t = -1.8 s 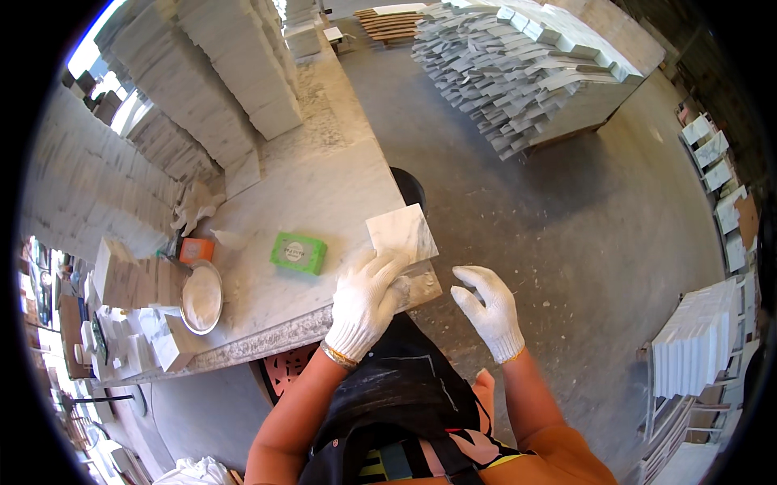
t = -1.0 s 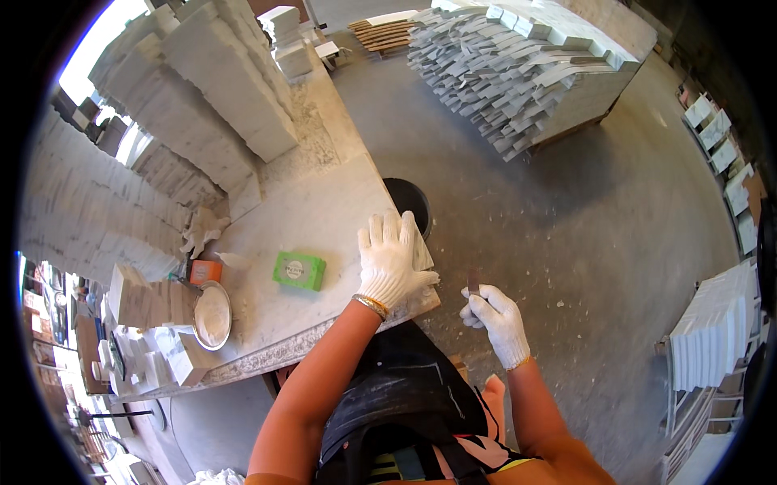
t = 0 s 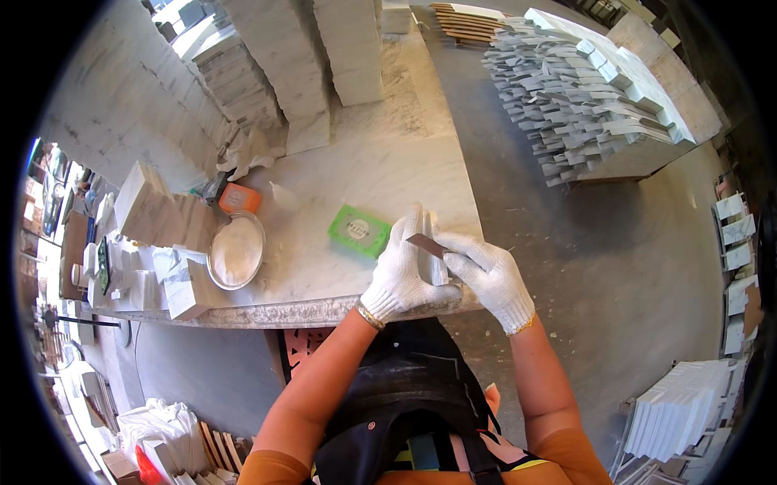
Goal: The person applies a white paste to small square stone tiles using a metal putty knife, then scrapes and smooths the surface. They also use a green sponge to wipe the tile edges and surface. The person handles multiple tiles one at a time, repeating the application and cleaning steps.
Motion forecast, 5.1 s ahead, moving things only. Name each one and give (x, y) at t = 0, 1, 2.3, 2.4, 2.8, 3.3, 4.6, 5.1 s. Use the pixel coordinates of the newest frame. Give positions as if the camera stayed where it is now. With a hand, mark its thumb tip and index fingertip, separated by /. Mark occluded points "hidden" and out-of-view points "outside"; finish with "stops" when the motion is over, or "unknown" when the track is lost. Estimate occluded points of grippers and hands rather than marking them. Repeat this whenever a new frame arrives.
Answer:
square white marble tile: (431, 252) (440, 265) (445, 266) (444, 266) (448, 267) (445, 264) (448, 267) (441, 263)
metal putty knife blade: (430, 246) (456, 246) (393, 258) (393, 259) (422, 263) (400, 251) (427, 267) (486, 230)
left hand: (454, 293)/(410, 206) (424, 275)/(431, 259) (425, 275)/(426, 249) (424, 273)/(426, 249) (430, 271)/(431, 256) (427, 271)/(431, 247) (427, 273)/(428, 259) (425, 272)/(424, 262)
right hand: (451, 261)/(444, 237) (478, 251)/(467, 234) (418, 253)/(395, 243) (421, 254)/(396, 243) (452, 256)/(428, 245) (422, 246)/(404, 235) (452, 263)/(432, 253) (510, 256)/(496, 231)

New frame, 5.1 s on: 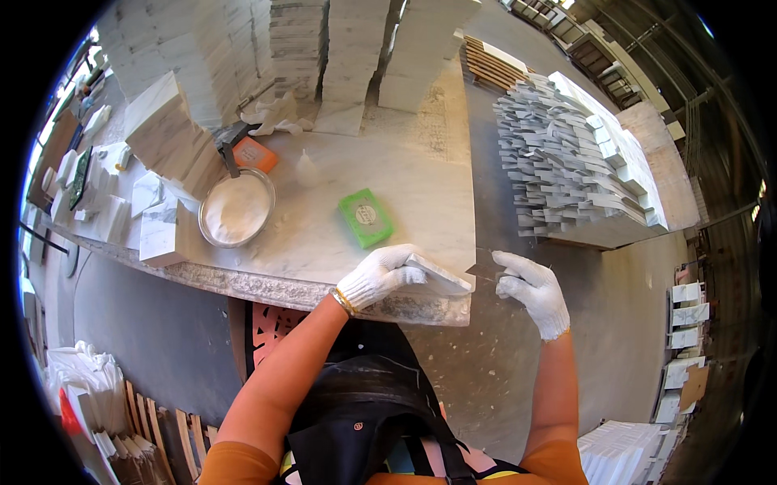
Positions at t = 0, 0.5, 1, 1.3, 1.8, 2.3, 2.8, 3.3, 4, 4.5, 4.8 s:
metal putty knife blade: (488, 257) (461, 270) (468, 287) (437, 275) (506, 294) (492, 296) (464, 300) (440, 284) (432, 294) (438, 284) (429, 291)
left hand: (424, 280)/(422, 272) (420, 274)/(425, 266) (419, 276)/(423, 269) (420, 277)/(423, 270) (422, 278)/(435, 260) (420, 305)/(445, 284) (407, 308)/(440, 264) (419, 302)/(438, 245) (425, 298)/(435, 249) stops
right hand: (504, 284)/(496, 260) (480, 277)/(471, 261) (488, 286)/(475, 274) (464, 277)/(449, 261) (518, 306)/(516, 286) (499, 312)/(499, 295) (476, 316)/(474, 298) (453, 299)/(453, 284) (447, 305)/(446, 292) stops

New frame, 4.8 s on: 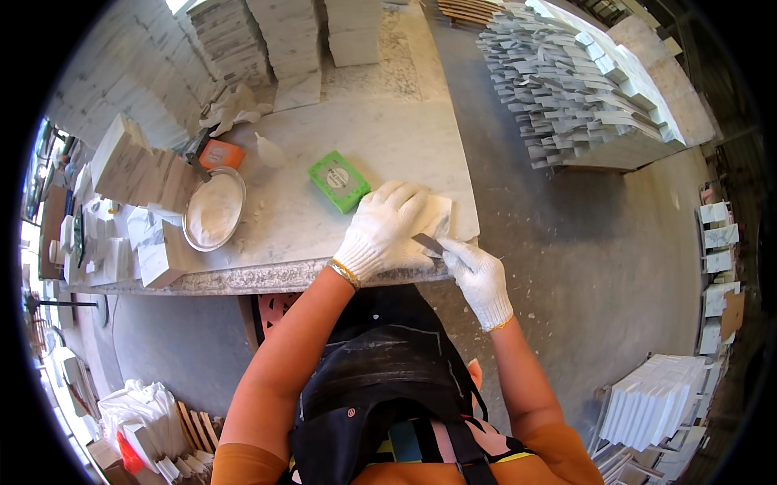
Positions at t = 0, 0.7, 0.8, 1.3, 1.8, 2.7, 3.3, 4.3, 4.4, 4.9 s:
square white marble tile: (425, 224) (425, 223) (425, 222) (385, 247) (356, 298) (350, 306) (368, 267) (457, 233) stops
metal putty knife blade: (430, 244) (451, 242) (476, 239) (451, 233) (385, 255) (375, 267) (414, 235) (503, 227) (499, 221) (476, 202)
left hand: (426, 252)/(424, 195) (423, 261)/(427, 191) (423, 262)/(424, 189) (380, 292)/(383, 225) (323, 293)/(377, 268) (342, 292)/(387, 300) (342, 283)/(353, 270) (445, 267)/(454, 203) stops
right hand: (449, 254)/(446, 237) (467, 260)/(465, 240) (484, 259)/(483, 237) (462, 254)/(458, 245) (381, 282)/(387, 242) (362, 289)/(359, 268) (403, 256)/(414, 263) (512, 237)/(496, 241) (511, 229)/(501, 231) (490, 213)/(486, 199)

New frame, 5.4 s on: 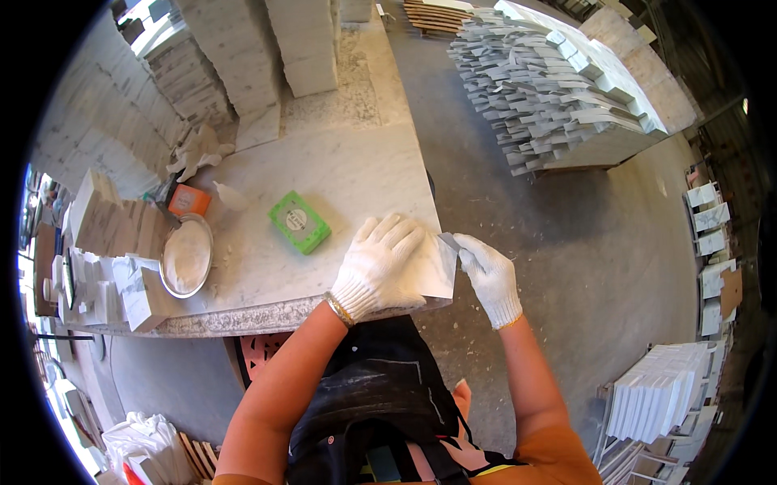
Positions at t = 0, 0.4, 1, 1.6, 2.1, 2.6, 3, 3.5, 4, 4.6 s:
metal putty knife blade: (450, 242) (447, 233) (441, 240) (434, 247) (450, 233) (446, 229) (445, 244) (441, 278) (488, 278) (418, 277)
left hand: (416, 288)/(421, 235) (419, 296)/(424, 228) (417, 293)/(420, 230) (416, 292)/(426, 226) (416, 293)/(419, 223) (416, 293)/(420, 223) (416, 292)/(420, 226) (418, 294)/(418, 225) (417, 310)/(418, 248) (441, 303)/(434, 298)
right hand: (463, 253)/(458, 236) (461, 243)/(455, 227) (454, 249)/(448, 233) (453, 255)/(441, 243) (465, 244)/(459, 230) (464, 240)/(455, 226) (462, 250)/(452, 237) (459, 284)/(448, 271) (500, 294)/(497, 269) (431, 314)/(437, 268)

